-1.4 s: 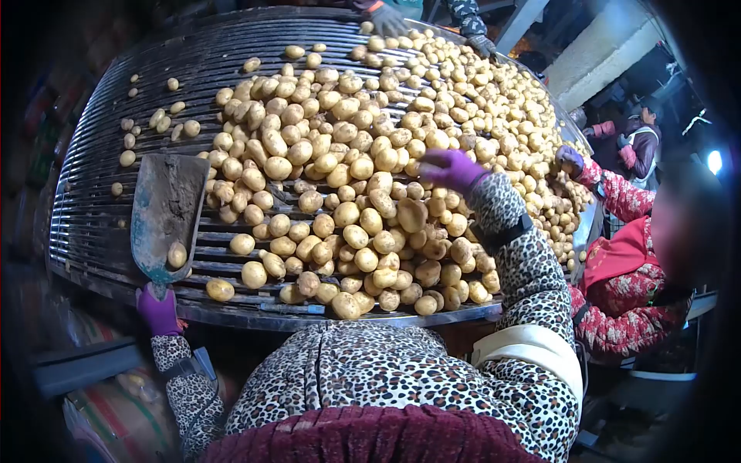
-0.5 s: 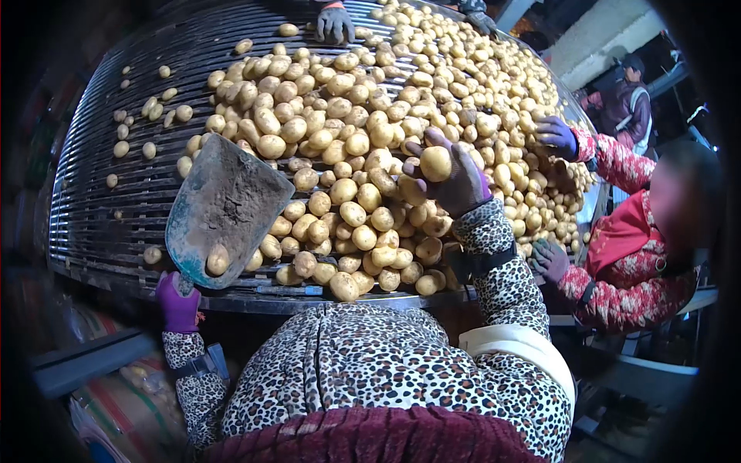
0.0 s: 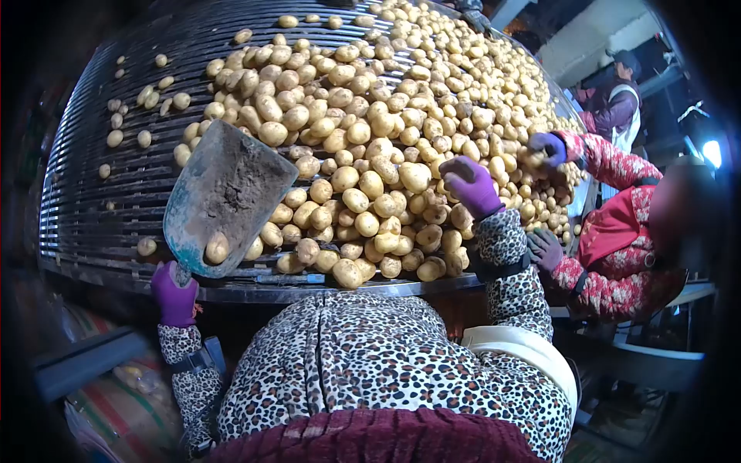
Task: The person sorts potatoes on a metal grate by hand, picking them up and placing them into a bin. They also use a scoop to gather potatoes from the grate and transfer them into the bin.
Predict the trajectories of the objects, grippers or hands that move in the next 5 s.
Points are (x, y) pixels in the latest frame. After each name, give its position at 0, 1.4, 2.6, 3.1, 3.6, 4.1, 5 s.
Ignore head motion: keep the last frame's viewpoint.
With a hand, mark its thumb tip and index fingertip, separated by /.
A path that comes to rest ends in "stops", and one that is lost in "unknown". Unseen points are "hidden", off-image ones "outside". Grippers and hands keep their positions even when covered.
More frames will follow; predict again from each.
green metal scoop: (227, 200) (231, 195) (198, 220) stops
large oval potato: (415, 177) (391, 174) (206, 219) stops
round yellow potato: hidden (422, 206) (181, 229) stops
left hand: (191, 279)/(180, 268) (196, 278)/(179, 262) (163, 298)/(146, 276) (484, 384)/(506, 361) (481, 403)/(494, 377) (577, 407)/(575, 384) (529, 459)/(554, 448)
right hand: (446, 177)/(443, 165) (413, 160)/(369, 172) (389, 176)/(377, 169) (330, 126)/(316, 105) (385, 218)/(367, 196) (413, 238)/(395, 212) (386, 285)/(370, 256)

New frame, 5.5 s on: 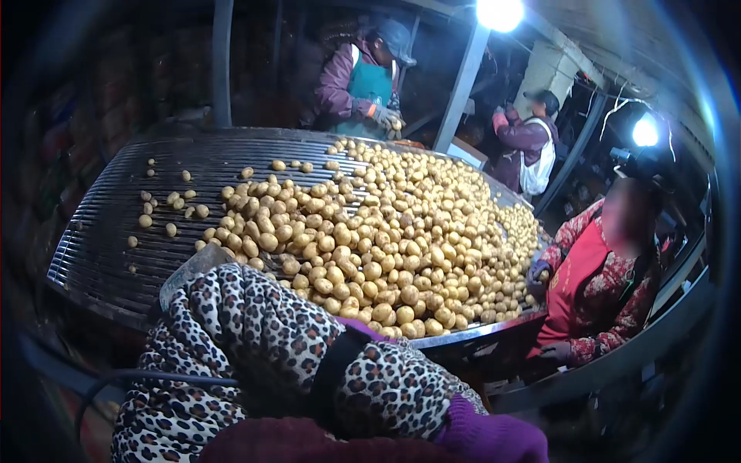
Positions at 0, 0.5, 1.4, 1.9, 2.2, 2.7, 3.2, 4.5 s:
green metal scoop: (195, 269) (195, 269) (204, 296) (202, 297) (197, 291) (199, 291) (198, 288) (197, 281)
plump yellow potato: hidden hidden hidden hidden hidden (338, 278) (286, 279) (215, 268)
left hand: (473, 435)/(507, 417) (382, 413)/(424, 389) (168, 339)/(156, 307) (165, 340)/(156, 323) (168, 338)/(158, 324) (173, 338)/(160, 323) (173, 332)/(162, 319) (179, 329)/(164, 317)
right hand: (323, 344)/(310, 324) (316, 347)/(304, 338) (329, 315)/(313, 298) (371, 278)/(368, 268) (333, 287)/(323, 265) (326, 286)/(316, 261) (273, 278)/(259, 255) (236, 279)/(229, 252)

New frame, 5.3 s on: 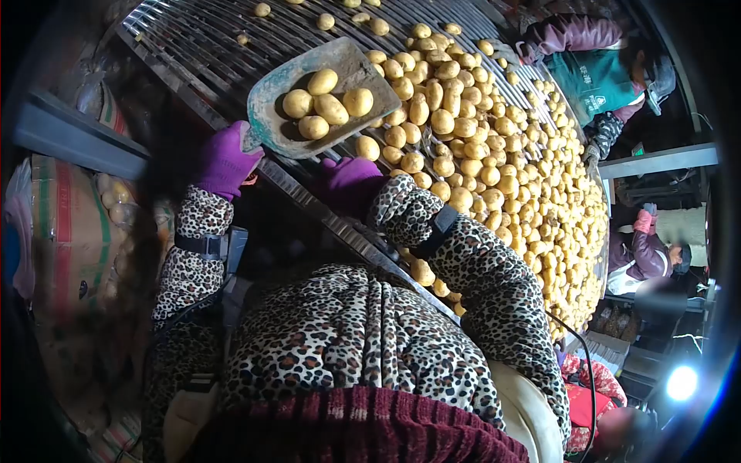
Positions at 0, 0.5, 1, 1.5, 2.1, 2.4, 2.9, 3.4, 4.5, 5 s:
oval golden potato: (330, 174) (311, 124) (288, 123) stops
large yellow potato: (423, 271) (423, 271) (423, 271) (411, 254) (482, 290) hidden hidden hidden hidden hidden
smooth oval potato: hidden hidden hidden hidden hidden hidden (460, 272) (450, 214) (302, 107) (302, 107)
oblong yellow potato: hidden hidden hidden hidden hidden hidden hidden (466, 249) (339, 86) (339, 86)
right hand: (317, 185)/(327, 178) (362, 127)/(373, 76) (467, 285)/(476, 268) (396, 260)/(406, 238) (475, 285)/(474, 276) (477, 304)/(479, 292) (458, 282)/(460, 265) (465, 222)/(452, 199) (405, 241)/(392, 223) (388, 219)/(385, 197)

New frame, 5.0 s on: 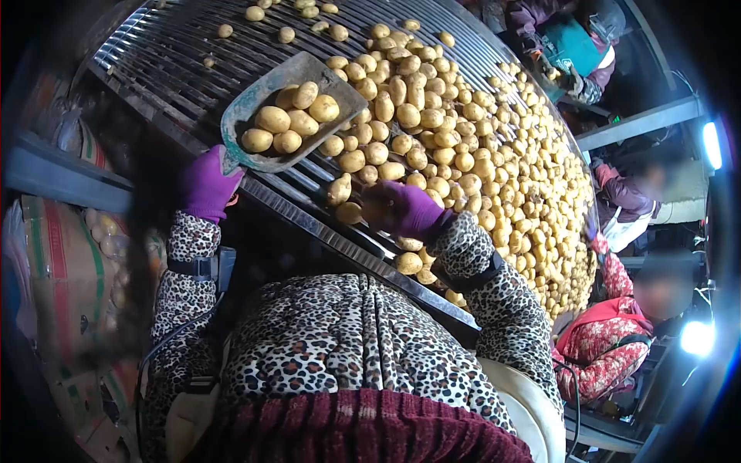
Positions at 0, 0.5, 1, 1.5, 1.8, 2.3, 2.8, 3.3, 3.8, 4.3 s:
green metal scoop: (289, 113) (292, 114) (281, 120) (275, 120) (274, 120) (274, 117) stops
left hand: (242, 170)/(230, 155) (238, 171)/(226, 150) (222, 175)/(212, 152) (214, 180)/(203, 153) (214, 181)/(202, 155) (214, 183)/(199, 156) (216, 181)/(202, 157) (218, 180)/(204, 156) stops
right hand: (368, 219)/(362, 198) (452, 182)/(454, 153) (462, 287)/(471, 268) (482, 267)/(494, 248) (459, 261)/(470, 238) (470, 202)/(473, 189) (459, 212)/(467, 188) (445, 173)/(459, 159) (429, 206)/(432, 195) (395, 127)/(397, 106)

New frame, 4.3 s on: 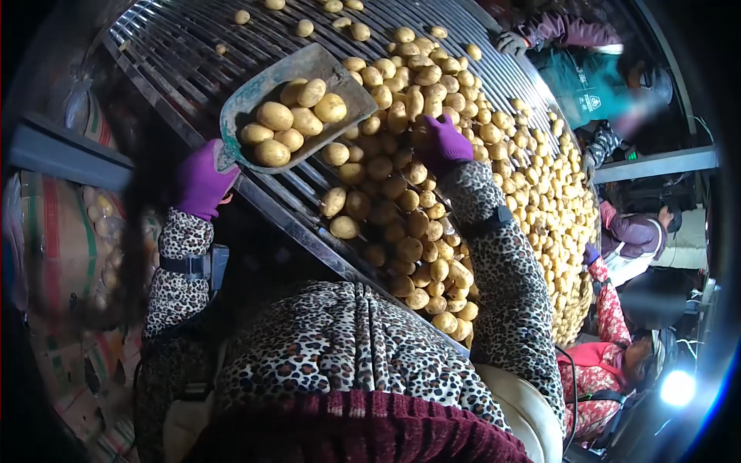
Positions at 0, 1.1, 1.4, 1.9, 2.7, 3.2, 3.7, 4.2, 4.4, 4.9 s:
small round potato: hidden hidden hidden hidden (398, 118) (363, 93) (269, 95) stops
right hand: (413, 141)/(417, 121) (415, 86)/(421, 60) (445, 216)/(445, 199) (419, 172)/(419, 143) (398, 125)/(410, 111) (354, 96)/(355, 83) (373, 142)/(360, 129) (438, 143)/(444, 124) (414, 121)/(428, 93) (356, 120)/(354, 96)

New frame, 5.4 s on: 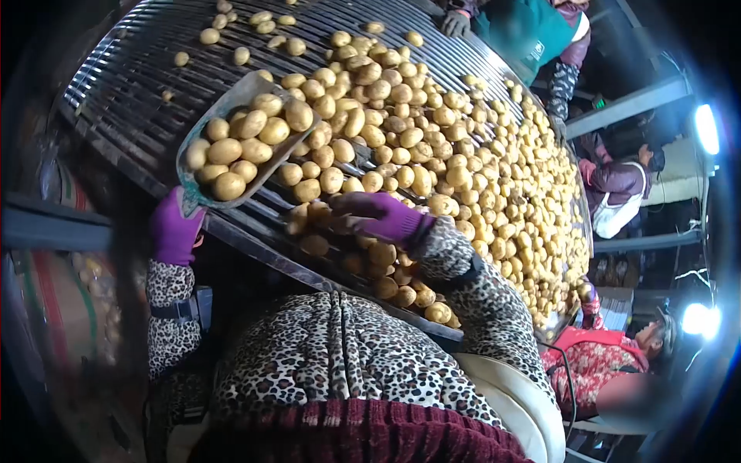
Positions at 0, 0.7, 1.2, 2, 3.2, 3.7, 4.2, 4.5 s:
green metal scoop: (244, 140) (244, 139) (247, 137) (252, 130) stops
left hand: (202, 208)/(184, 185) (202, 212)/(186, 189) (207, 207)/(190, 191) (198, 188)/(184, 170) (310, 247)/(298, 236) (314, 246)/(299, 235) (324, 237)/(303, 228) (324, 234)/(303, 225)
right hand: (348, 224)/(333, 202) (410, 194)/(407, 168) (409, 219)/(411, 198) (436, 284)/(467, 266) (438, 280)/(468, 260) (440, 272)/(467, 256) stops

